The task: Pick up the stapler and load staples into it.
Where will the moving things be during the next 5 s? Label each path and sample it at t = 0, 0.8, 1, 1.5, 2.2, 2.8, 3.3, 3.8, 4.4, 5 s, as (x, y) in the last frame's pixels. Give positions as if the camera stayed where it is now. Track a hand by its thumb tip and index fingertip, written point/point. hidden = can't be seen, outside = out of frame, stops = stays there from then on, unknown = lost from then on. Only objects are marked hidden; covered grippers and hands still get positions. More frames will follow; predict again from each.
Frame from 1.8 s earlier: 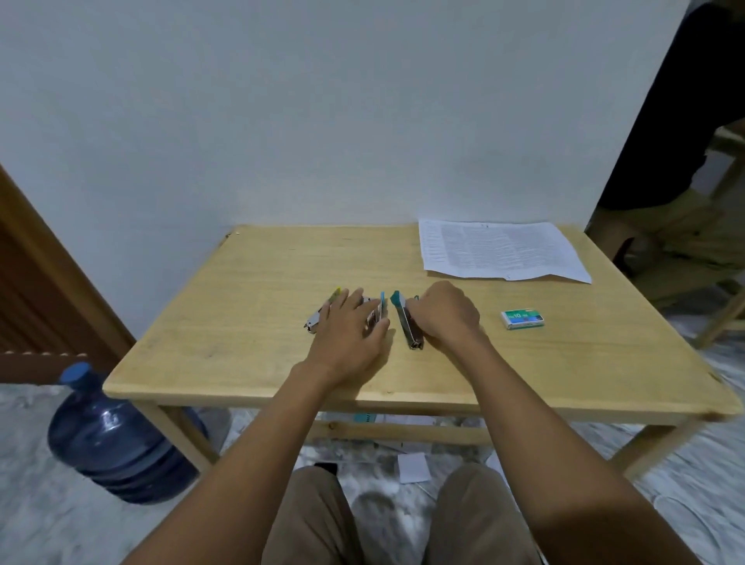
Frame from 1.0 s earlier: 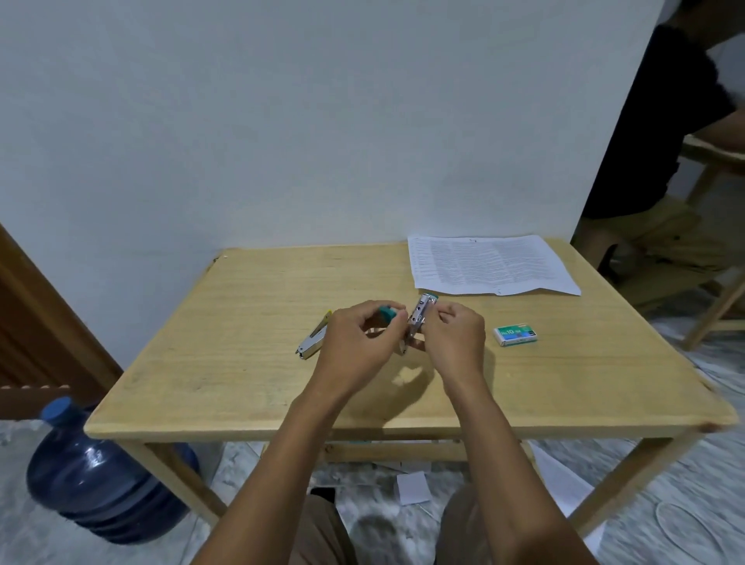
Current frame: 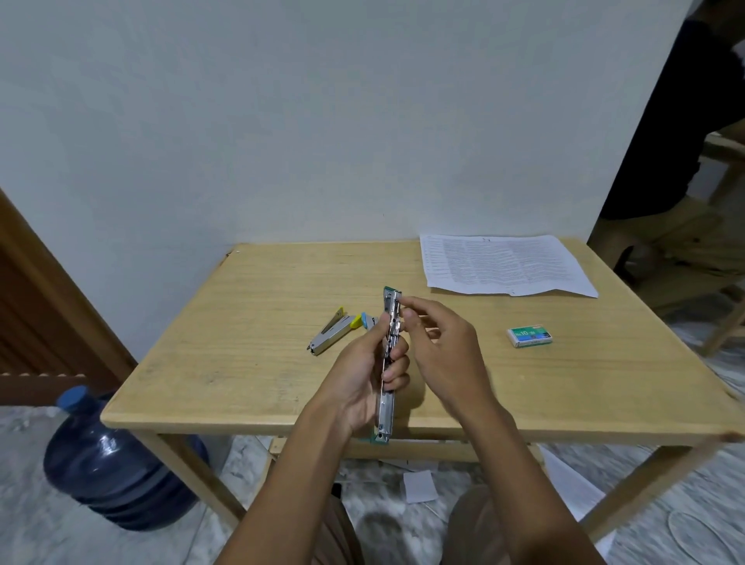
green-tipped metal stapler: (388, 363) (389, 362) (386, 358) (389, 359) (392, 357) (390, 358) (390, 358) (409, 334) (386, 350) (401, 331)
left hand: (391, 311)/(400, 343) (389, 310)/(410, 329) (382, 309)/(403, 324) (390, 306)/(418, 323) (391, 303)/(409, 322) (390, 304)/(409, 324) (400, 306)/(410, 334) (416, 318)/(416, 338) (395, 299)/(407, 326) (407, 312)/(408, 336)
right hand: (407, 310)/(395, 298) (405, 324)/(398, 322) (401, 336)/(394, 331) (400, 316)/(394, 285) (404, 298)/(392, 284) (414, 308)/(387, 317) (440, 312)/(414, 303) (429, 313)/(404, 298) (421, 314)/(406, 303) (423, 331)/(401, 312)

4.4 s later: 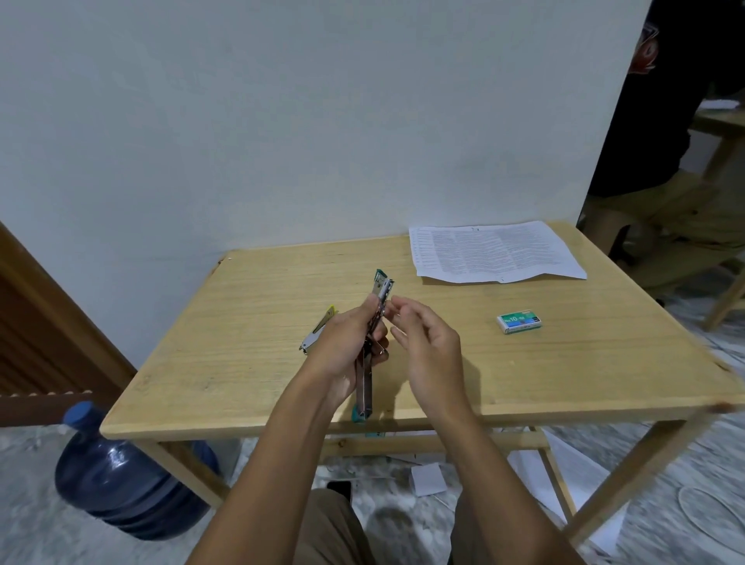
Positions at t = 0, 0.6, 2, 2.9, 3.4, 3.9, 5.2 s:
green-tipped metal stapler: (369, 344) (384, 324) (414, 333) (407, 358) stops
small green and blue staple box: (519, 322) (519, 322) (516, 322) (509, 341) (513, 343) (520, 341) (521, 338)
left hand: (379, 294)/(393, 319) (393, 306)/(395, 329) (418, 320)/(408, 351) (499, 344)/(485, 329) (498, 346)/(484, 334) stops
right hand: (405, 306)/(390, 297) (411, 324)/(388, 306) (502, 322)/(512, 309) (530, 329)/(522, 337) (533, 330)/(524, 342) (505, 327)/(503, 319) (499, 335)/(496, 339)

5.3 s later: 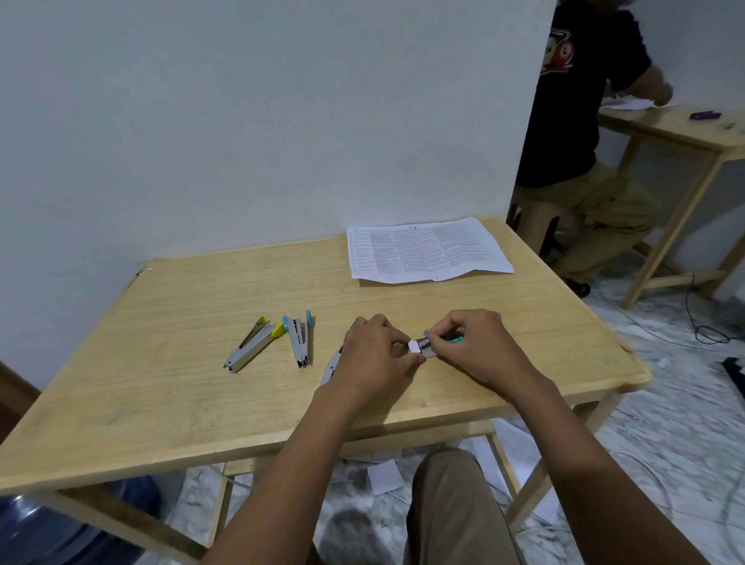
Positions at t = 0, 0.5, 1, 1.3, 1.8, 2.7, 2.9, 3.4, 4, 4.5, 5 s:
green-tipped metal stapler: (331, 369) (331, 369) (331, 369) hidden hidden (340, 359) (341, 352) (319, 363) (330, 376) (332, 379) (332, 384)
strip of silver staples: (425, 343) (429, 338) (427, 326) (414, 324) (408, 325) (381, 336) (379, 335) (353, 327) (355, 339) stops
left hand: (424, 347)/(413, 335) (424, 346)/(411, 333) (419, 321)/(420, 324) (410, 310)/(416, 325) (409, 323)/(413, 332) (358, 345)/(331, 354) (346, 343)/(331, 351) (340, 321)/(349, 342) (347, 336)/(362, 350) (349, 338)/(364, 355) (352, 341)/(364, 361)
right hand: (431, 336)/(431, 340) (436, 339)/(422, 330) (435, 329)/(426, 320) (421, 329)/(414, 320) (421, 327)/(405, 314) (383, 331)/(383, 327) (383, 332)/(382, 331) (360, 323)/(354, 324) (360, 332)/(353, 335) (363, 327)/(357, 330) (360, 334)/(357, 335)

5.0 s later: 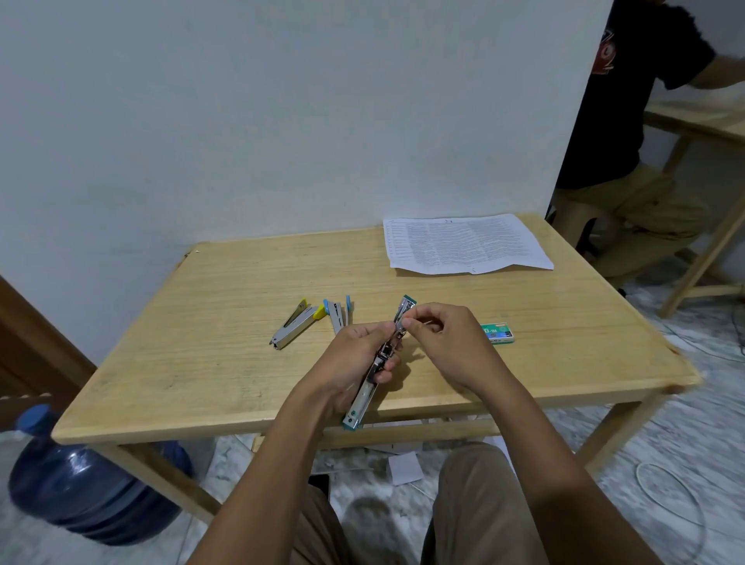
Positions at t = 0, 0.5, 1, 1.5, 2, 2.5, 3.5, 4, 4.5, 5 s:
green-tipped metal stapler: (380, 361) (379, 365) (379, 367) (384, 368) (378, 366) (382, 369) (383, 326) (406, 333) (409, 339) (396, 335)
small green and blue staple box: (496, 334) (496, 334) (496, 334) (496, 334) (496, 334) (496, 334) (496, 334) (496, 334) (496, 334) (477, 334)
left hand: (394, 325)/(406, 344) (392, 329)/(405, 346) (392, 330)/(405, 346) (398, 328)/(412, 346) (392, 326)/(408, 343) (396, 332)/(415, 348) (379, 310)/(390, 315) (397, 325)/(418, 334) (418, 343)/(423, 345) (404, 333)/(407, 334)
right hand: (402, 318)/(399, 320) (406, 333)/(394, 329) (416, 324)/(403, 308) (398, 336)/(398, 320) (402, 334)/(399, 328) (400, 331)/(402, 334) (410, 348)/(413, 324) (428, 296)/(411, 299) (425, 293)/(416, 313) (450, 337)/(464, 325)

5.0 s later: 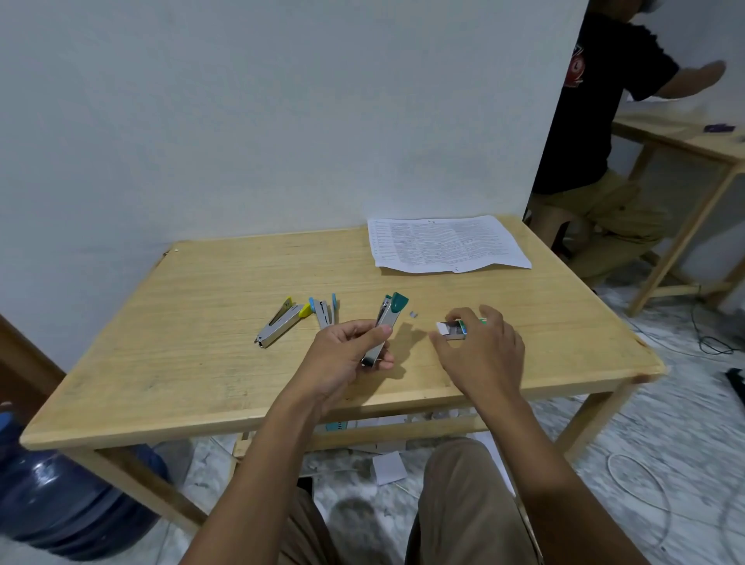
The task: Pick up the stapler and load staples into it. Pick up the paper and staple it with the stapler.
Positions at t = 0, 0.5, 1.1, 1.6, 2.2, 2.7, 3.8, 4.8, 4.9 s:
green-tipped metal stapler: (383, 330) (384, 330) (391, 312) (485, 294) (504, 283) (514, 288) (518, 253) (446, 314) (441, 316)
small green and blue staple box: (461, 328) (464, 329) (475, 323) stops
white printed paper: (446, 245) (446, 245) (446, 245) (446, 245) (442, 238) (457, 238) (453, 234) (393, 223) (391, 229)
left hand: (390, 329)/(393, 330) (392, 328)/(392, 328) (398, 318)/(394, 311) (395, 254)/(384, 278) (387, 229)/(382, 234) (464, 251)/(464, 256) (418, 232)/(414, 233) (396, 247)/(394, 239) (395, 249)/(394, 245)
right hand: (434, 333)/(447, 321) (452, 331)/(460, 315) (422, 296)/(424, 292) (472, 256)/(463, 282) (505, 243)/(483, 260) (514, 243)/(494, 267) (488, 235)/(489, 248) (441, 273)/(419, 294) (438, 278)/(412, 303)

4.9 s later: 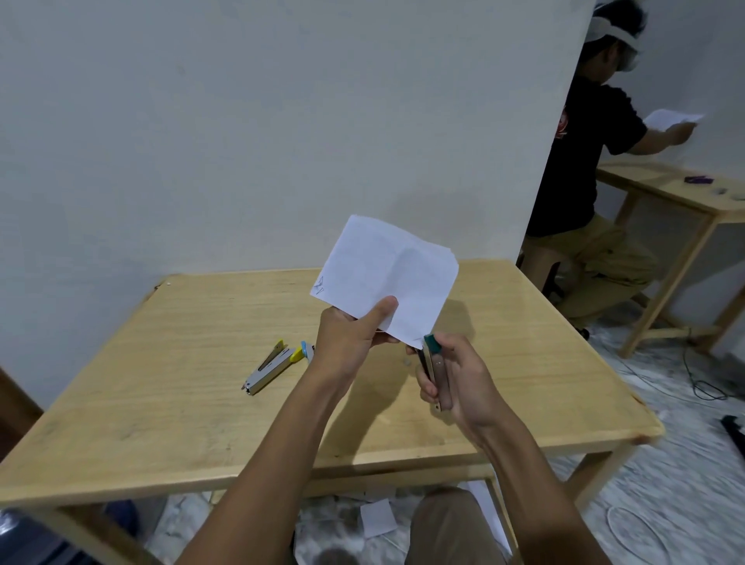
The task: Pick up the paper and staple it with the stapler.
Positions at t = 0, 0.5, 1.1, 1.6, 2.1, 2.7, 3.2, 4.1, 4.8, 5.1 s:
green-tipped metal stapler: (436, 372) (426, 373) (424, 377) (422, 379) (419, 381) (438, 379) (451, 343) (502, 313) (502, 316) (478, 309)
white printed paper: (388, 278) (376, 284) (376, 289) (375, 289) (373, 290) (370, 293) (374, 306) (429, 292) (455, 283) (461, 280)
left hand: (390, 299)/(390, 294) (381, 306)/(384, 308) (383, 310)/(385, 316) (383, 311)/(386, 320) (380, 310)/(384, 315) (378, 309)/(378, 305) (355, 304)/(366, 304) (401, 291)/(390, 288) (441, 306)/(436, 291) (431, 280)/(425, 275)
right hand: (434, 332)/(407, 356) (424, 330)/(396, 356) (418, 330)/(394, 354) (409, 334)/(385, 354) (407, 336)/(382, 355) (440, 324)/(402, 348) (421, 329)/(424, 342) (478, 295)/(477, 315) (494, 303)/(488, 314) (469, 296)/(467, 303)

